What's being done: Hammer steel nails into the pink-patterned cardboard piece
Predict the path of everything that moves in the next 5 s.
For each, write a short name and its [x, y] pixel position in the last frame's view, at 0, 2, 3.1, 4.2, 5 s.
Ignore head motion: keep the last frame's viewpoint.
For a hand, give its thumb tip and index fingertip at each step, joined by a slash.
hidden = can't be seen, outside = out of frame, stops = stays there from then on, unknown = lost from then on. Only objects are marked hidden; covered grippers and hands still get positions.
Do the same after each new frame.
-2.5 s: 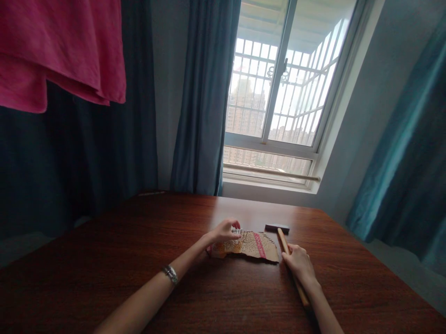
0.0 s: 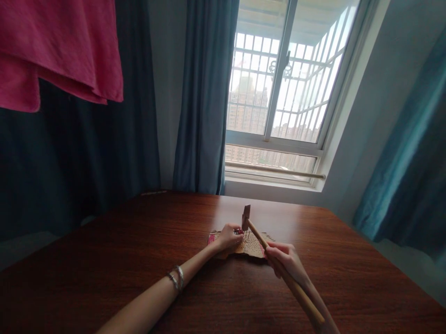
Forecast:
wooden-handled hammer: [270, 253] [288, 257] [281, 236] stops
pink-patterned cardboard piece: [246, 246] [246, 246] [244, 247] [243, 245] [272, 222]
left hand: [243, 235]/[243, 235] [235, 246]/[237, 233] [234, 246]/[239, 234] [232, 238]/[236, 237] [227, 209]/[226, 213]
right hand: [269, 248]/[265, 256] [288, 255]/[286, 251] [252, 241]/[251, 234] [251, 238]/[248, 236] [280, 219]/[277, 216]

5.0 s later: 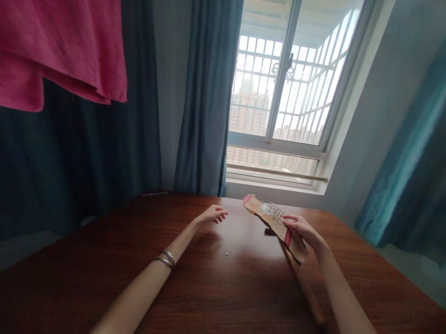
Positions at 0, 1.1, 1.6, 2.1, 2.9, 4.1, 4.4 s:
wooden-handled hammer: [293, 265] [293, 265] [289, 268] [239, 262] [142, 251] [138, 253] [138, 253]
pink-patterned cardboard piece: [275, 225] [324, 259] [328, 256] [293, 246] [202, 239] [211, 232] [213, 231]
left hand: [229, 212]/[227, 216] [280, 247]/[275, 241] [294, 254]/[283, 228] unknown
right hand: [283, 222]/[280, 220] [326, 251]/[339, 249] [315, 251]/[335, 254] [283, 248]/[299, 241] [207, 254]/[213, 231] [216, 243]/[220, 225] [221, 225]/[222, 223]

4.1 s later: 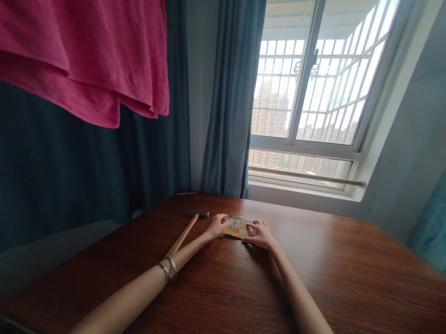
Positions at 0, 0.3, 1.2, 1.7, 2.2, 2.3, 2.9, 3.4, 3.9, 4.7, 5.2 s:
steel nail: hidden hidden [247, 223] [243, 233] [238, 246] stops
steel nail: hidden hidden [233, 221] [230, 232] [228, 245] stops
steel nail: hidden hidden hidden hidden hidden hidden hidden [244, 222] [241, 233] [236, 251] [236, 251]
steel nail: hidden hidden hidden hidden hidden hidden hidden [233, 219] [230, 230] [225, 251] [225, 251]
left hand: [227, 222]/[228, 217] [235, 220]/[237, 220] [233, 218]/[233, 218] [229, 238]/[228, 237] [230, 240]/[226, 239] [232, 229]/[230, 230] [236, 221]/[238, 222] [236, 219]/[234, 221] [222, 252]/[221, 248] [236, 220]/[238, 217] [237, 220]/[238, 220]
right hand: [244, 241]/[246, 225] [247, 225]/[247, 223] [248, 222]/[247, 223] [250, 252]/[252, 247] [243, 242]/[248, 244] [244, 229]/[247, 233] [246, 224]/[242, 224] [244, 223]/[243, 224] [241, 254]/[241, 253] [246, 223]/[243, 219] [244, 223]/[242, 224]

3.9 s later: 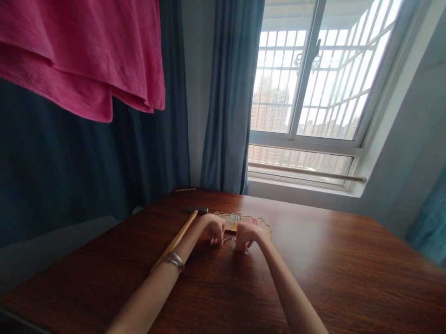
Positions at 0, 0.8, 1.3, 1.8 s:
steel nail: [240, 228] [235, 247] stops
steel nail: [229, 226] [224, 246] stops
left hand: [221, 247]/[220, 244] [235, 215]/[237, 213] [235, 216]/[237, 216] [234, 224]/[231, 223]
right hand: [239, 249]/[239, 248] [245, 219]/[242, 215] [243, 219]/[241, 220] unknown

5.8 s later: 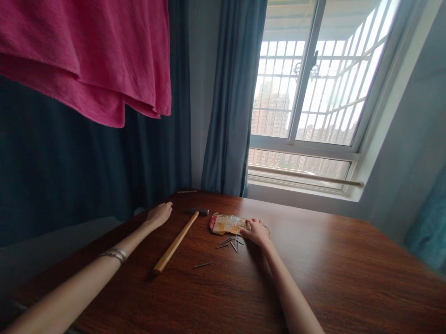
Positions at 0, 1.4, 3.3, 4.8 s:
pink-patterned cardboard piece: [237, 225] [238, 227] [286, 253] [283, 255]
right hand: [242, 230]/[245, 223] [241, 231]/[241, 221] [291, 250]/[288, 240] [285, 266]/[287, 240]

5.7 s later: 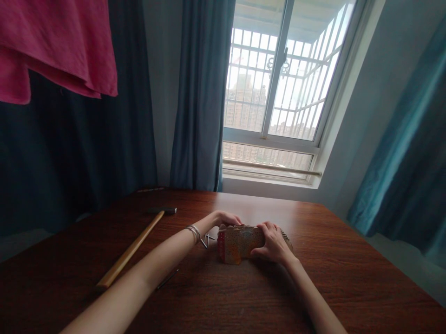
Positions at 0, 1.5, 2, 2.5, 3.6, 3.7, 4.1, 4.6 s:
pink-patterned cardboard piece: [252, 244] [258, 241] [268, 232] [269, 233] [258, 237] [257, 238] [254, 244] [246, 247]
right hand: [253, 254]/[256, 228] [262, 244]/[262, 228] [270, 231]/[271, 222] [267, 224]/[267, 225] unknown

